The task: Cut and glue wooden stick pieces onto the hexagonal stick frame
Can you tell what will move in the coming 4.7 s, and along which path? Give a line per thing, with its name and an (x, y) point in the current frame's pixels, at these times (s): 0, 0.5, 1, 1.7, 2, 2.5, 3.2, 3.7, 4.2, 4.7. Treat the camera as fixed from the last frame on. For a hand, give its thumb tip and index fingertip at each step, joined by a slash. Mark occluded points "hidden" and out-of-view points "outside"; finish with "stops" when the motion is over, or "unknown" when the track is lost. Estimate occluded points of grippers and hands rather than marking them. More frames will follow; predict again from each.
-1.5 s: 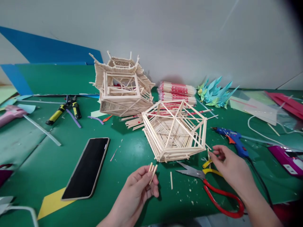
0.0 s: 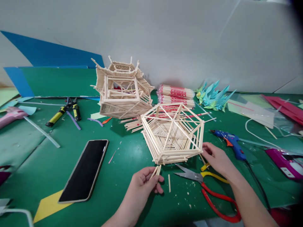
red and yellow handled scissors: (208, 183) (208, 183) (208, 183) (208, 183) (208, 183) (208, 183) (208, 183) (208, 183) (208, 183) (216, 193)
short wooden stick: (154, 173) (156, 172) (166, 173) (173, 169) (175, 167) (175, 167) (176, 171) (175, 173) (174, 175) (148, 163)
short wooden stick: (157, 172) (166, 183) stops
wooden stick: (203, 159) (217, 146) (180, 178) (176, 169) (179, 164) (181, 162) (181, 167) (185, 168) (178, 171) (151, 162)
left hand: (161, 173)/(164, 175) (151, 176)/(159, 167) (169, 174)/(178, 186) (175, 170)/(185, 181) (178, 169)/(185, 180) (178, 167)/(185, 182) (181, 172)/(189, 188) (189, 176)/(192, 194) (179, 177)/(183, 189) (152, 167)/(156, 169)
right hand: (199, 150)/(199, 149) (225, 138)/(224, 140) (183, 165)/(184, 166) (178, 157)/(179, 160) (179, 157)/(179, 159) (176, 159)/(179, 172) (178, 160)/(183, 172) (177, 167)/(182, 181) (216, 182)/(212, 175) (222, 181)/(221, 181)

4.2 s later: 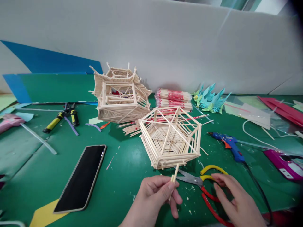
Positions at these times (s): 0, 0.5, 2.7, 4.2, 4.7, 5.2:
red and yellow handled scissors: (206, 185) (216, 197) (180, 197) hidden hidden (179, 197)
short wooden stick: (172, 180) (145, 169) hidden hidden hidden hidden
wooden stick: (175, 176) (147, 168) (166, 174) (167, 174) (170, 177) (172, 177)
left hand: (177, 182)/(181, 194) (149, 172)/(154, 174) (152, 183)/(159, 178) (158, 188)/(162, 180) (160, 192)/(163, 183) (162, 193)/(168, 186)
right hand: (215, 186)/(212, 178) (222, 185)/(220, 185) (176, 188)/(174, 196) unknown

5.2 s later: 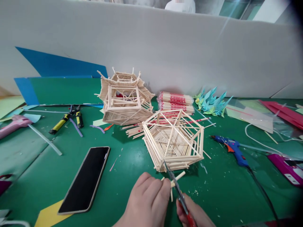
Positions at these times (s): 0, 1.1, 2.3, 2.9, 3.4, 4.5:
red and yellow handled scissors: (182, 201) (184, 201) (185, 200) (186, 202) (189, 200) (227, 172)
wooden stick: (177, 179) (176, 179) (176, 177) (177, 180) (172, 174) (174, 185)
left hand: (167, 194)/(173, 188) (168, 189)/(174, 194) (169, 189)/(175, 190) (173, 186)/(178, 202) (163, 176)/(168, 190) (167, 189)/(172, 196)
right hand: (176, 188)/(173, 214) (178, 191)/(180, 213) (180, 185)/(180, 209) (182, 181)/(180, 203) (182, 197)/(182, 195) (186, 185)/(177, 178)

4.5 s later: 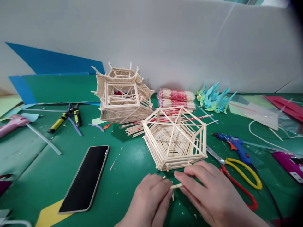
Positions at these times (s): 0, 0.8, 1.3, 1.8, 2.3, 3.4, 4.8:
short wooden stick: hidden hidden (150, 175) (162, 178) (147, 174) hidden (140, 171)
wooden stick: (175, 187) (159, 180) (150, 176) (164, 182) (149, 178) (154, 171) (151, 176)
short wooden stick piece: hidden (163, 183) (169, 179) (171, 185) (189, 178) hidden (193, 179)
right hand: (187, 186)/(178, 179) (166, 188)/(170, 202) (169, 179)/(164, 186) (168, 183)/(164, 192) (189, 181)/(188, 184) (177, 186)/(174, 186) (210, 122)/(210, 118)

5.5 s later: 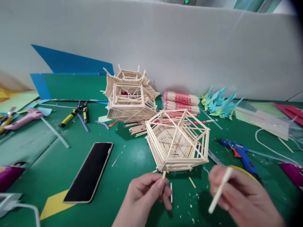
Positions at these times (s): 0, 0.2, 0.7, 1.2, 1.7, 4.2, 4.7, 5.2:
red and yellow handled scissors: (232, 169) (232, 169) (232, 169) (232, 169) (232, 169) (237, 182) hidden hidden
short wooden stick: (164, 177) (169, 190) (174, 187) (176, 188) (177, 188) (173, 183) hidden hidden
wooden stick: (199, 164) (187, 192) (178, 190) (178, 188) (180, 186) (178, 178) (176, 171) (179, 166)
left hand: (167, 181)/(170, 190) (174, 186)/(178, 197) (179, 190)/(184, 206) (181, 190)/(184, 205) (183, 191)/(186, 203) (178, 183)/(180, 197) (167, 182)/(173, 181) (167, 180)/(174, 172)

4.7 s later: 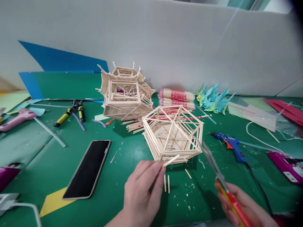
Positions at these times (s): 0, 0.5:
left hand: (162, 171)/(168, 170) (162, 169)/(169, 162)

